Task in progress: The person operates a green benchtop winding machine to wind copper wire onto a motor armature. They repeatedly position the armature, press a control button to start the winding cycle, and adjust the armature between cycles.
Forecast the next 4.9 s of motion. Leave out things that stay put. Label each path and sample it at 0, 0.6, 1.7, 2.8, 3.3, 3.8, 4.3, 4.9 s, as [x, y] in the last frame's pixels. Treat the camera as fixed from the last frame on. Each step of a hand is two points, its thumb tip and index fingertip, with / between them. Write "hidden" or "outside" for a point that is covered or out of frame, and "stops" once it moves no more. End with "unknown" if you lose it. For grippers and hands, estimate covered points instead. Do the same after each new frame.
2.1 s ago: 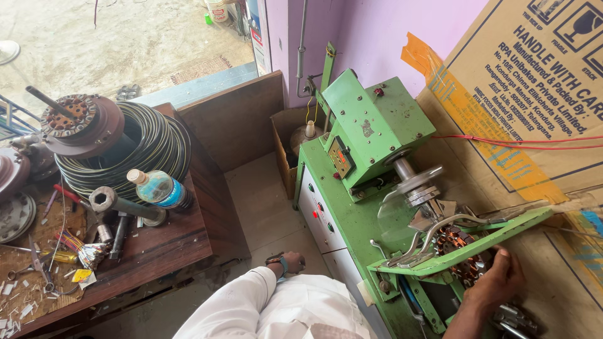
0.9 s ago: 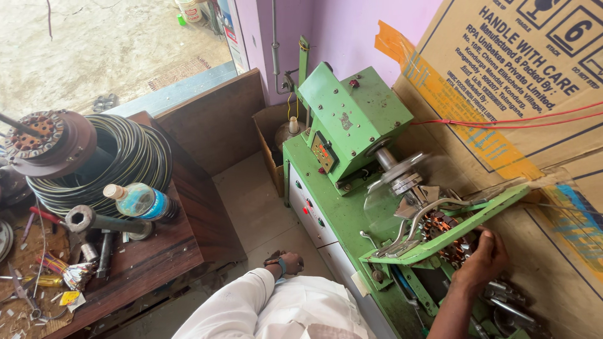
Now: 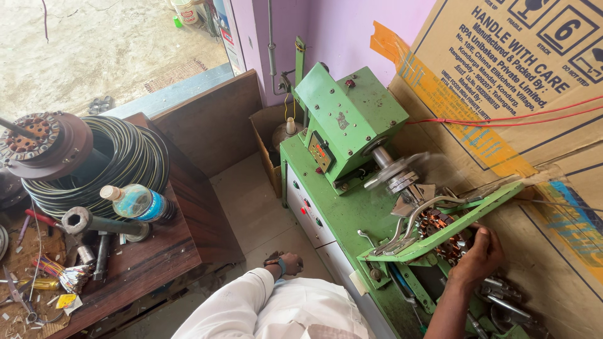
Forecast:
curved steel winding flyer arm: [386, 176] [386, 176] [386, 176] [386, 176] [386, 176] [386, 176] [386, 176] [369, 187]
left hand: [307, 271]/[305, 268] [306, 270]/[306, 267] [308, 270]/[308, 268] [304, 271]/[304, 268] [301, 271]/[302, 268] [318, 245]/[322, 244] [370, 218]/[378, 217] [375, 249]/[380, 238]
right hand: [484, 232]/[471, 226] [484, 231]/[471, 226] [483, 233]/[470, 227] [483, 234]/[472, 228] [484, 232]/[475, 229] [481, 235]/[474, 231] [485, 245]/[480, 238] outside

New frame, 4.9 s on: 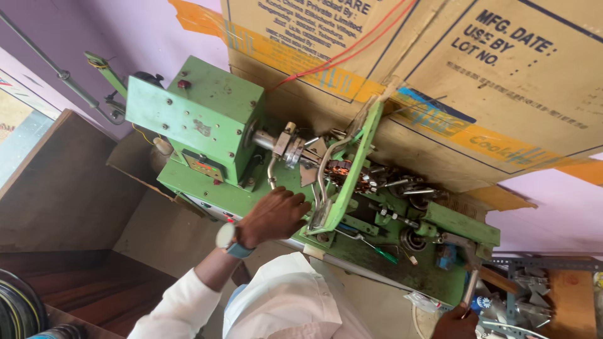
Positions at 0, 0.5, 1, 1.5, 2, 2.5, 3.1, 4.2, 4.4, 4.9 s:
steel lever handle: [469, 290] [506, 292] [511, 303] [511, 303] [511, 303] [511, 303] [485, 298] hidden hidden [427, 316]
curved steel winding flyer arm: [271, 169] [270, 170] [271, 177] [270, 182] [264, 186] [264, 184] [255, 180] [256, 178] [253, 183] [250, 192]
left hand: [309, 221]/[307, 208] [304, 235]/[312, 208] [300, 225]/[319, 202] [316, 227]/[323, 206] [317, 228]/[322, 210] [315, 225]/[324, 204] [305, 221]/[321, 204] [309, 213]/[315, 201] [312, 210]/[316, 199] [227, 236]/[230, 232]
right hand: [473, 300]/[467, 314] [564, 318]/[547, 324] [379, 170]/[381, 162] [362, 170]/[370, 149] [359, 168]/[368, 147] [418, 193]/[431, 171] [481, 325]/[483, 331] [352, 158]/[348, 158] [352, 159]/[349, 157] [349, 156]/[348, 154]

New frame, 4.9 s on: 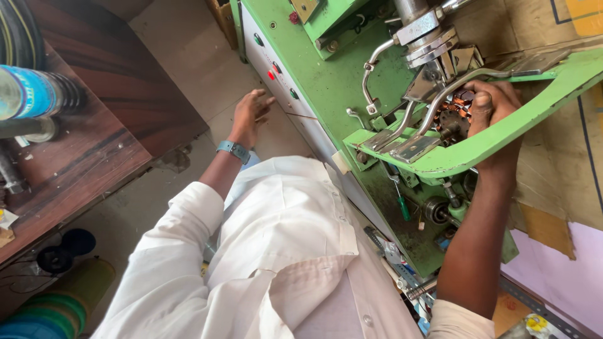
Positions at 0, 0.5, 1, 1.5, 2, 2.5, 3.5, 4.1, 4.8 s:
left hand: [262, 90]/[265, 86] [277, 88]/[286, 86] [274, 116]/[273, 114] [268, 129]/[268, 124] [268, 134]/[267, 129] [269, 134]/[269, 130] [267, 142]/[266, 139] stops
right hand: [481, 95]/[470, 90] [476, 90]/[469, 83] [487, 83]/[470, 81] [489, 86]/[472, 80] [470, 104]/[477, 84] [461, 106]/[484, 89] stops

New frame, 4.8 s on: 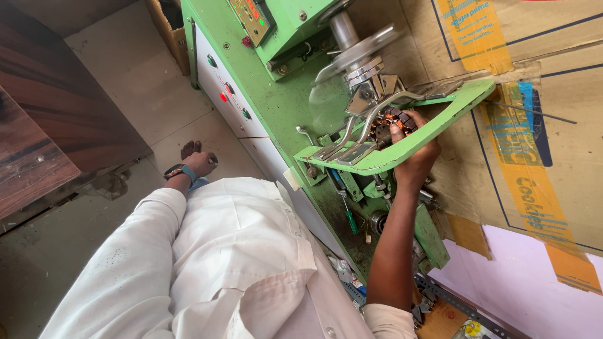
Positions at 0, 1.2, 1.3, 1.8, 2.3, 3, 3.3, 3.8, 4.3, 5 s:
right hand: [392, 124]/[406, 113] [393, 124]/[410, 113] [393, 124]/[410, 113] [393, 124]/[409, 113] [392, 124]/[409, 113] [391, 124]/[408, 112] [391, 124]/[407, 113] [389, 124]/[406, 114] [388, 124]/[404, 113] [380, 123]/[398, 113]

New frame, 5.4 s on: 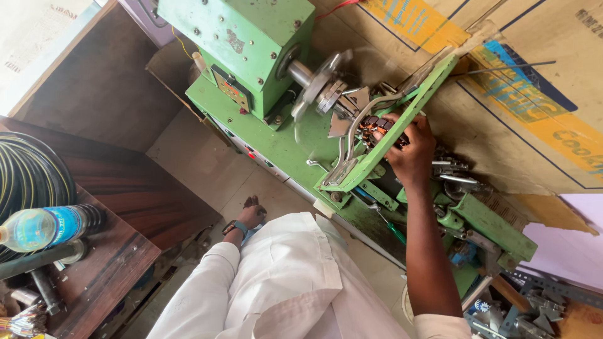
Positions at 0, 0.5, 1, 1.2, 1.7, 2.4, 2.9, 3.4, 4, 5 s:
copper-wound motor armature: [382, 134] [382, 134] [385, 135] [387, 134] [390, 141] [390, 141] [390, 141] [390, 141] [390, 141] [409, 149]
steel lever handle: [476, 292] [476, 292] [476, 292] [476, 292] [476, 292] [480, 298] [477, 301] [481, 299] [532, 310] hidden
curved steel winding flyer arm: [301, 105] [301, 105] [301, 105] [301, 105] [301, 105] [301, 105] [301, 105] [300, 124] [298, 121] [305, 126]
left hand: [271, 212]/[271, 209] [272, 213]/[271, 210] [272, 212]/[271, 209] [271, 212]/[270, 209] [247, 189]/[252, 185] [297, 124]/[306, 125] [301, 147]/[305, 145] [332, 185]/[331, 170] [326, 187]/[335, 169] [333, 178]/[350, 145]
right hand: [375, 133]/[387, 116] [376, 134]/[388, 116] [383, 134]/[394, 118] [384, 135]/[395, 119] [510, 240]/[520, 232] [462, 297]/[459, 305] [463, 297]/[461, 306] [488, 311]/[468, 316] [591, 338]/[568, 333] [411, 153]/[426, 140]

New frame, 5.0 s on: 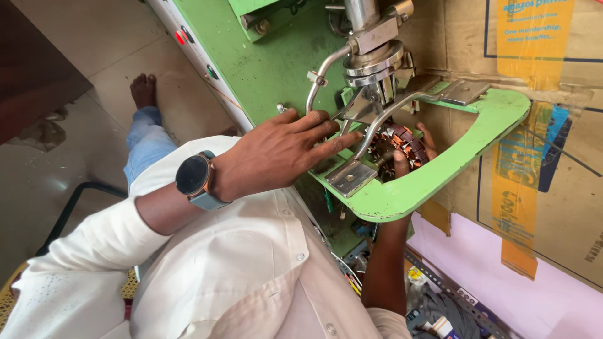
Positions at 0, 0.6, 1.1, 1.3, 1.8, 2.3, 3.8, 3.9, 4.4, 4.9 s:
copper-wound motor armature: [398, 149] [397, 147] [396, 142] [392, 140] [383, 143] [383, 143] [382, 149] stops
green-handled screwdriver: [329, 201] [329, 201] [329, 201] [328, 201] [328, 201] [327, 201] [392, 192] [391, 190] [381, 190] [405, 194]
left hand: [315, 154]/[358, 131] [299, 89]/[304, 87] [366, 117]/[372, 99] [362, 126]/[367, 88] [280, 65]/[278, 60] [357, 126]/[377, 104] [388, 162]/[412, 153] stops
right hand: [396, 152]/[409, 139] [397, 150]/[411, 130] [395, 142]/[410, 129] [393, 145]/[411, 131] [378, 154]/[400, 147] [313, 199]/[326, 195] [368, 172]/[384, 170] [367, 170]/[383, 167] [355, 175]/[370, 168] [379, 178]/[395, 173]

